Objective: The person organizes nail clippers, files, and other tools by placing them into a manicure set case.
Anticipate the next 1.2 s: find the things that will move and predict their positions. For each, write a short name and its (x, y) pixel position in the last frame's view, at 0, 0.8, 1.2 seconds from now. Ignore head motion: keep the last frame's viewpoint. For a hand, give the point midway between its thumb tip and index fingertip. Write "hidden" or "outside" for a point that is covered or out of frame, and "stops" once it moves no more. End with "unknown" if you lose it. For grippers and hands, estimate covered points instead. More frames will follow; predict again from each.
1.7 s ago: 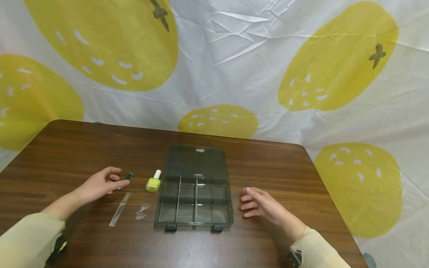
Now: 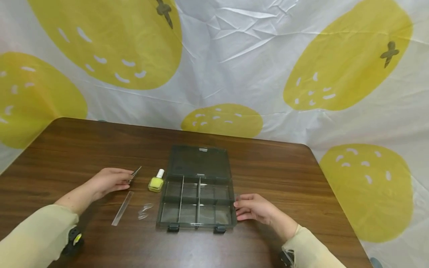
metal nail clipper: (135, 174) (156, 170) (168, 173)
left hand: (140, 174) (161, 171) (172, 173)

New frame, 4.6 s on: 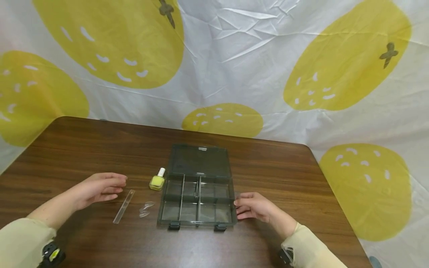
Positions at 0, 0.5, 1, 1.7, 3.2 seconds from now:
clear glass nail file: (124, 206) (124, 206) (124, 204) (123, 202) (142, 193)
left hand: (133, 177) (131, 196) (131, 201) (132, 199) (154, 187)

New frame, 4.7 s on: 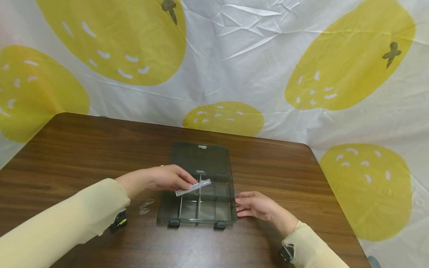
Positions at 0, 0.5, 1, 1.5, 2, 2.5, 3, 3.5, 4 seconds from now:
clear glass nail file: (193, 188) (207, 192) (213, 200) (217, 205) (215, 217) stops
left hand: (198, 185) (210, 189) (217, 196) (218, 200) (219, 192) (201, 164) (172, 154) (166, 168) (159, 169)

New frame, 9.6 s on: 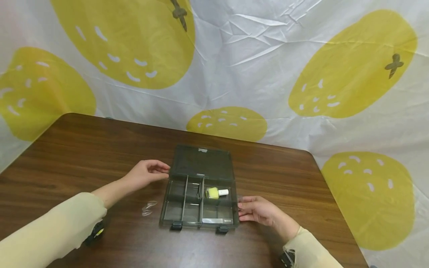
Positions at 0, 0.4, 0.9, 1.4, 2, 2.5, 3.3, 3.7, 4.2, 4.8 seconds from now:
clear false nail tip: (151, 203) (151, 203) (154, 203) (155, 200) (154, 191) (157, 180) (177, 180) (186, 184) (195, 192) (194, 204)
left hand: (174, 170) (166, 184) (164, 196) (163, 196) (161, 187) (165, 177) (181, 177) (190, 182) (198, 189) (202, 191)

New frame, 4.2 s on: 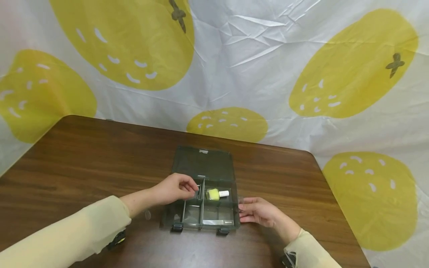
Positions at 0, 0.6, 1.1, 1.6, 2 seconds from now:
clear false nail tip: (196, 194) (194, 205) stops
left hand: (198, 190) (202, 193) (190, 186) (167, 194) (159, 207)

